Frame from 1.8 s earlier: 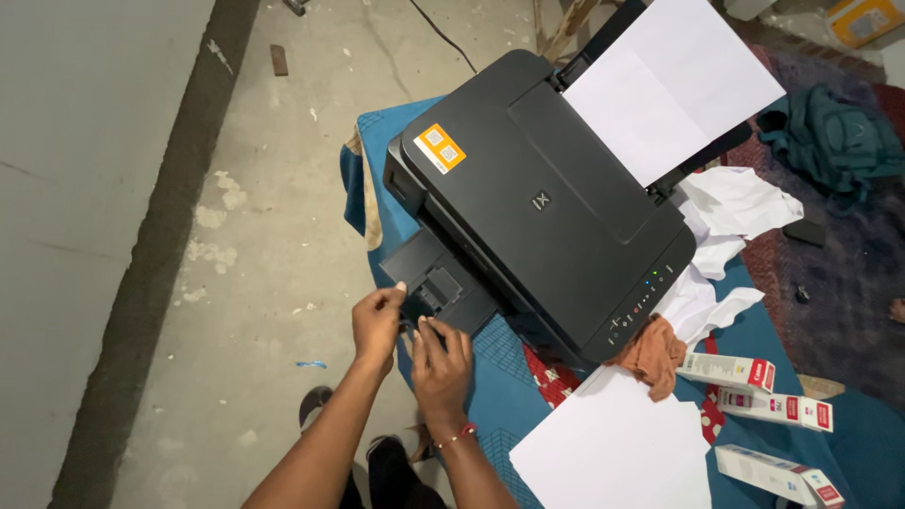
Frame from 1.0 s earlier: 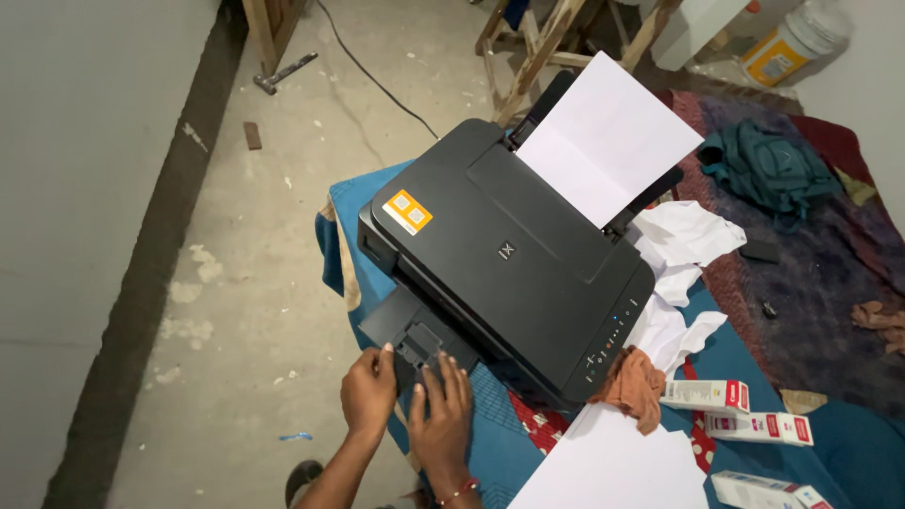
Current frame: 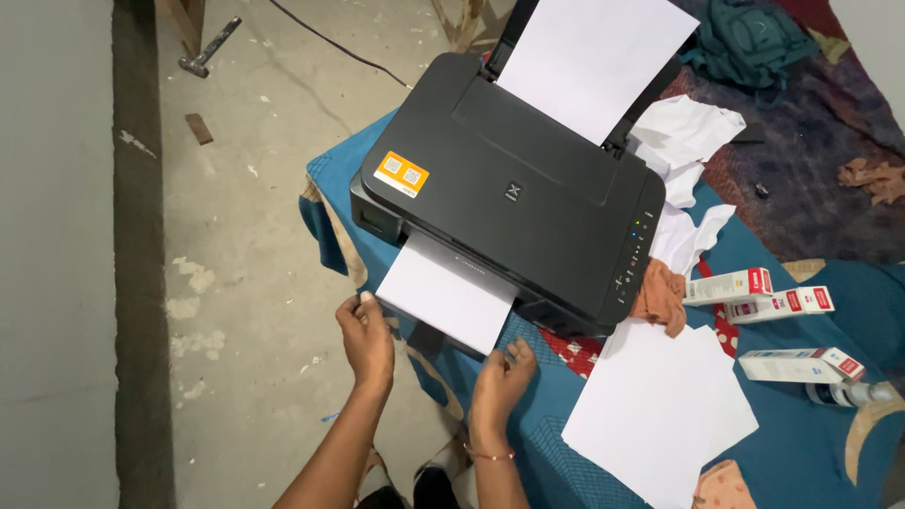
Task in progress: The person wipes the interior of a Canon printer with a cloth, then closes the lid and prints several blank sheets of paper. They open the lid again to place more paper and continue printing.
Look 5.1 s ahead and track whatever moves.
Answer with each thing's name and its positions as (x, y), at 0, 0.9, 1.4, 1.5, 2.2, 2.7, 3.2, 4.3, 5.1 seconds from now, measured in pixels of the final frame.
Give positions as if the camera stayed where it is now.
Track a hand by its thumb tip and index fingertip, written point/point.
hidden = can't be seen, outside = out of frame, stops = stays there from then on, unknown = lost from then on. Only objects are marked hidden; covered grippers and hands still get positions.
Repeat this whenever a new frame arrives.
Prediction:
white paper sheet with small ink dots: (447, 291) (432, 319) (430, 320) (425, 319) (471, 297) (479, 406) (515, 399) (703, 403) (801, 402)
left hand: (369, 297)/(359, 300) (361, 309)/(345, 303) (346, 301)/(331, 293) (345, 298)/(328, 288) (342, 268)/(360, 267) (420, 327)/(425, 312) (422, 342)/(422, 305) (625, 365)/(577, 306) (673, 350)/(647, 323)
right hand: (497, 350)/(516, 338) (478, 344)/(480, 343) (479, 349)/(495, 334) (483, 344)/(475, 332) (526, 332)/(529, 338) (576, 328)/(564, 328) (574, 399)/(582, 370) (743, 415)/(750, 386) (835, 427)/(847, 404)

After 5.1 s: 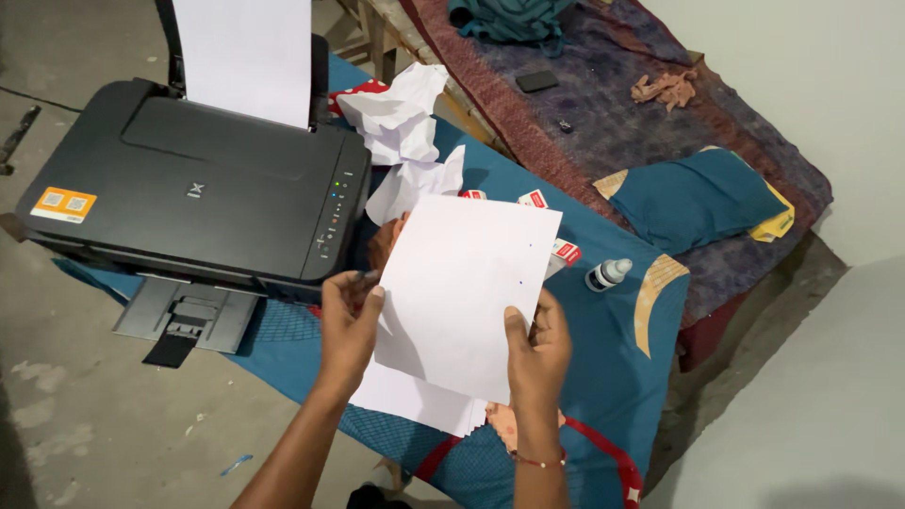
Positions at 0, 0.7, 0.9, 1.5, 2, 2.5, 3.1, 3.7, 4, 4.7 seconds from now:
white paper sheet with small ink dots: (464, 297) (464, 314) (482, 341) (541, 336) (458, 317) (443, 345) (450, 344) (449, 349) (449, 349) (443, 356)
left hand: (378, 289)/(363, 273) (376, 282)/(380, 289) (380, 283)/(384, 292) (384, 267)/(391, 281) (381, 257)/(412, 278) (413, 302)/(396, 273) (419, 299)/(399, 268) (440, 296)/(429, 285) (445, 304)/(435, 295) (415, 343)/(394, 317)
right hand: (509, 310)/(519, 288) (537, 313)/(542, 293) (535, 317)/(523, 303) (496, 304)/(472, 293) (514, 313)/(500, 299) (494, 334)/(502, 325) (518, 328)/(520, 319) (542, 309)/(520, 315) (522, 317)/(513, 320) (479, 357)/(501, 345)

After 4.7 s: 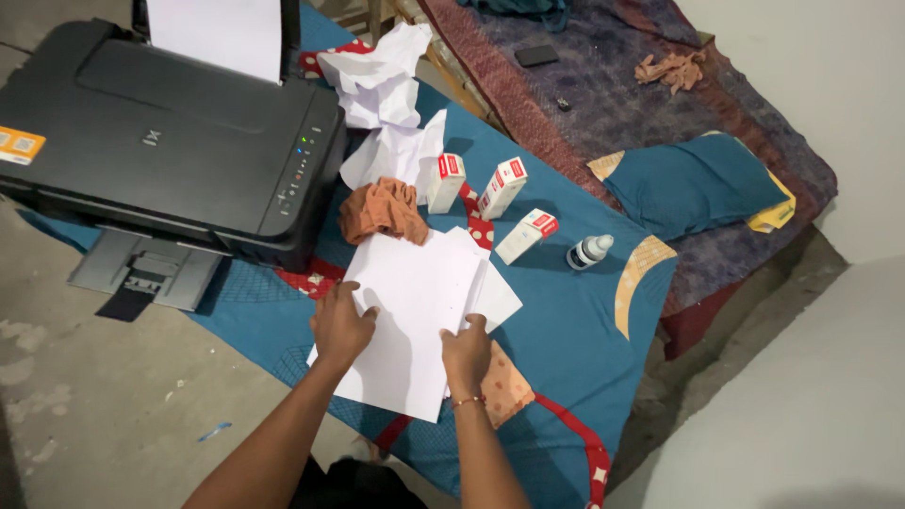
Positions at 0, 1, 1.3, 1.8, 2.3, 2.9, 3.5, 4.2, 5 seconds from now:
white paper sheet with small ink dots: (402, 325) (392, 293) (356, 256) (292, 130) outside outside outside (224, 9) (223, 7)
left hand: (375, 311)/(355, 284) (342, 249)/(349, 260) (290, 232)/(297, 241) (194, 149)/(182, 133) (192, 112)/(176, 91) (193, 111)/(175, 89) (198, 91)/(174, 61) stops
right hand: (442, 329)/(465, 318) (455, 288)/(452, 279) (416, 260)/(412, 253) (344, 123)/(352, 121) outside (292, 1)/outside (279, 5)/(289, 1) outside outside

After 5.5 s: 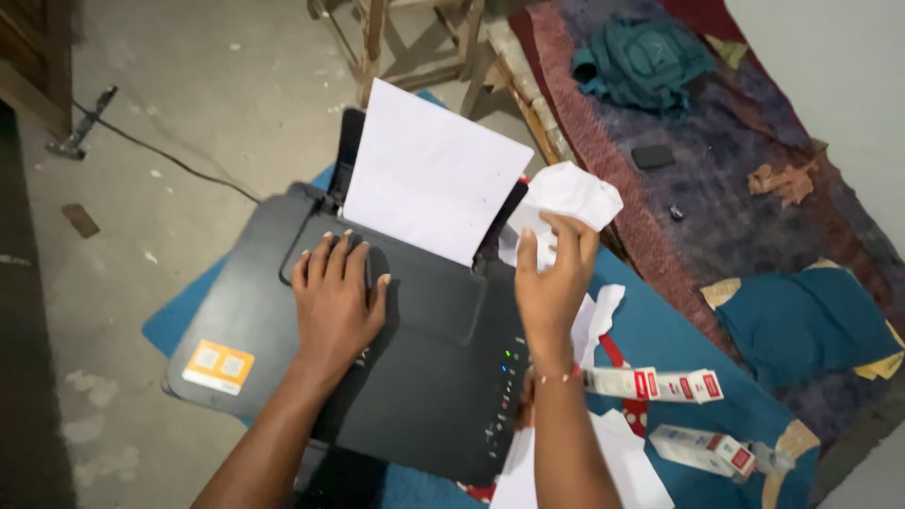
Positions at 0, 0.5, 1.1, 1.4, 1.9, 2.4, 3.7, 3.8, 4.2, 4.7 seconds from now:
left hand: (382, 278)/(362, 246) (433, 343)/(411, 308) (433, 349)/(410, 318) (420, 351)/(396, 325) (407, 421)/(376, 395) (404, 426)/(376, 397) (392, 459)/(377, 426) (389, 463)/(377, 432) (392, 476)/(380, 448) (399, 477)/(390, 450)
right hand: (527, 235)/(543, 216) (501, 408)/(480, 394) (507, 440)/(481, 432) (498, 451)/(483, 432) (496, 453)/(484, 424) (500, 456)/(487, 424) (414, 460)/(415, 432) (412, 463)/(413, 435) (412, 470)/(411, 445) (416, 477)/(415, 450)

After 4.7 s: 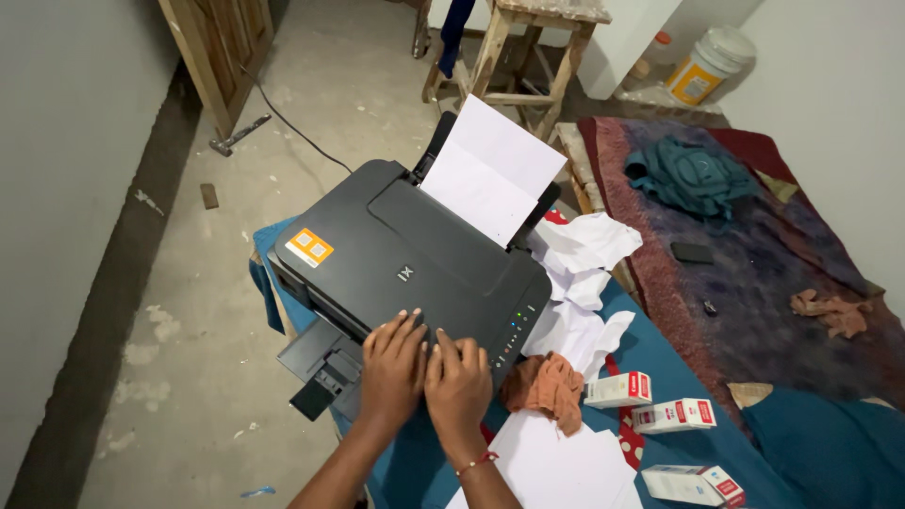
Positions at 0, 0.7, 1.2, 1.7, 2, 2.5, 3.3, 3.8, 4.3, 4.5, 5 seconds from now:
white paper sheet with small ink dots: (478, 194) (478, 194) (478, 194) (478, 194) (478, 194) (478, 194) (478, 194) (478, 194) (345, 374) stops
left hand: (424, 346)/(422, 326) (423, 347)/(420, 327) (422, 347)/(419, 324) (394, 332)/(414, 311) (314, 304)/(407, 303) (327, 295)/(394, 297) (396, 311)/(435, 343) (350, 372)/(367, 389) (267, 387)/(255, 402) (256, 388)/(243, 395) (239, 387)/(256, 386)
right hand: (436, 349)/(439, 333) (434, 349)/(439, 334) (434, 349)/(437, 334) (428, 349)/(434, 337) (428, 347)/(435, 347) (429, 344)/(437, 319) (431, 329)/(424, 322) (387, 377)/(385, 372) (385, 411)/(387, 416) (381, 412)/(381, 417) (365, 427)/(367, 425)

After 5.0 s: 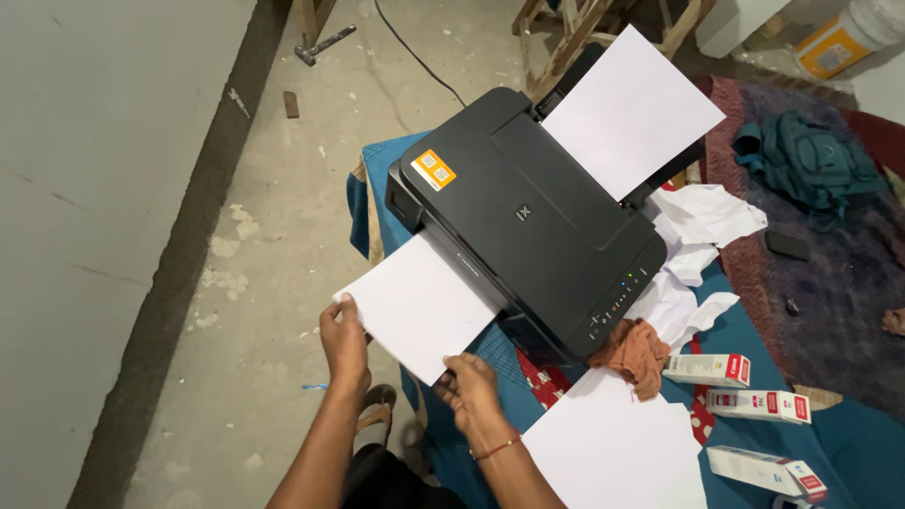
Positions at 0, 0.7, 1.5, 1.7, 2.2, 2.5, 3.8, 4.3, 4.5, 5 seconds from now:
white paper sheet with small ink dots: (419, 304) (379, 317) (451, 263) (477, 256) (506, 221) (531, 265) (559, 281) (550, 309) (563, 313) (591, 407)
left hand: (342, 297)/(351, 299) (266, 298)/(325, 285) (359, 265)/(388, 239) (396, 258)/(383, 222) (492, 294)/(507, 272) (504, 293)/(520, 263) (576, 251)/(586, 209) (620, 294)/(635, 241) (606, 294)/(611, 266) (597, 373)/(602, 372)
right hand: (446, 357)/(447, 356) (432, 398)/(429, 383) (519, 341)/(510, 332) (546, 337)/(549, 316) (477, 381)/(492, 343) (641, 347)/(661, 323) (683, 334)/(677, 324) (653, 355)/(639, 342) (692, 377)/(679, 361) (693, 464)/(687, 461)

